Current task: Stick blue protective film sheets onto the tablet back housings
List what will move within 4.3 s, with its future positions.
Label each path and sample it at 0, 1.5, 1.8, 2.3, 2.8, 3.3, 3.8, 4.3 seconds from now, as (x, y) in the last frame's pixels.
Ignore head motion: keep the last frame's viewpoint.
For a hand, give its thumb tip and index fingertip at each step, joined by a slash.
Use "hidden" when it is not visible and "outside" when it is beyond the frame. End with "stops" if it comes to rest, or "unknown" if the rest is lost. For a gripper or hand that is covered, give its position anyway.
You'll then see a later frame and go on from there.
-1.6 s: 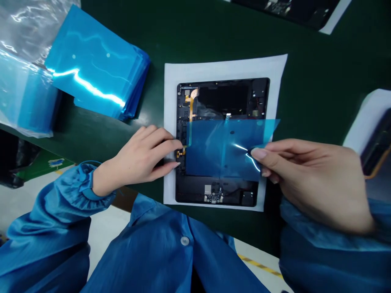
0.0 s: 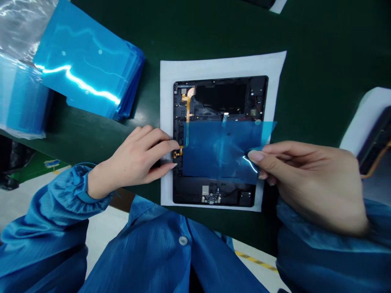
blue protective film sheet: (224, 150) (219, 150) (218, 149) (221, 154) (206, 147) stops
left hand: (174, 163)/(177, 149) (173, 162)/(176, 149) (173, 162)/(176, 148) (214, 150)/(230, 147) (176, 175)/(183, 106) stops
right hand: (241, 153)/(249, 154) (238, 158)/(246, 154) (239, 154)/(244, 151) (273, 139)/(269, 135) (195, 158)/(187, 131) (195, 165)/(196, 134) (222, 158)/(219, 134) (226, 160)/(221, 139)

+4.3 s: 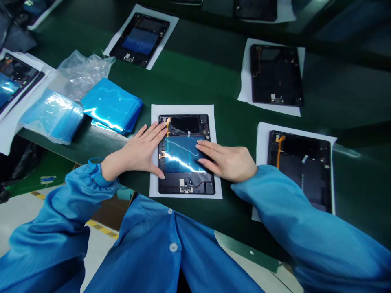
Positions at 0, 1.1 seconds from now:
left hand: (164, 177)/(168, 129) (175, 110)/(173, 113)
right hand: (196, 162)/(194, 151) (211, 157)/(215, 146)

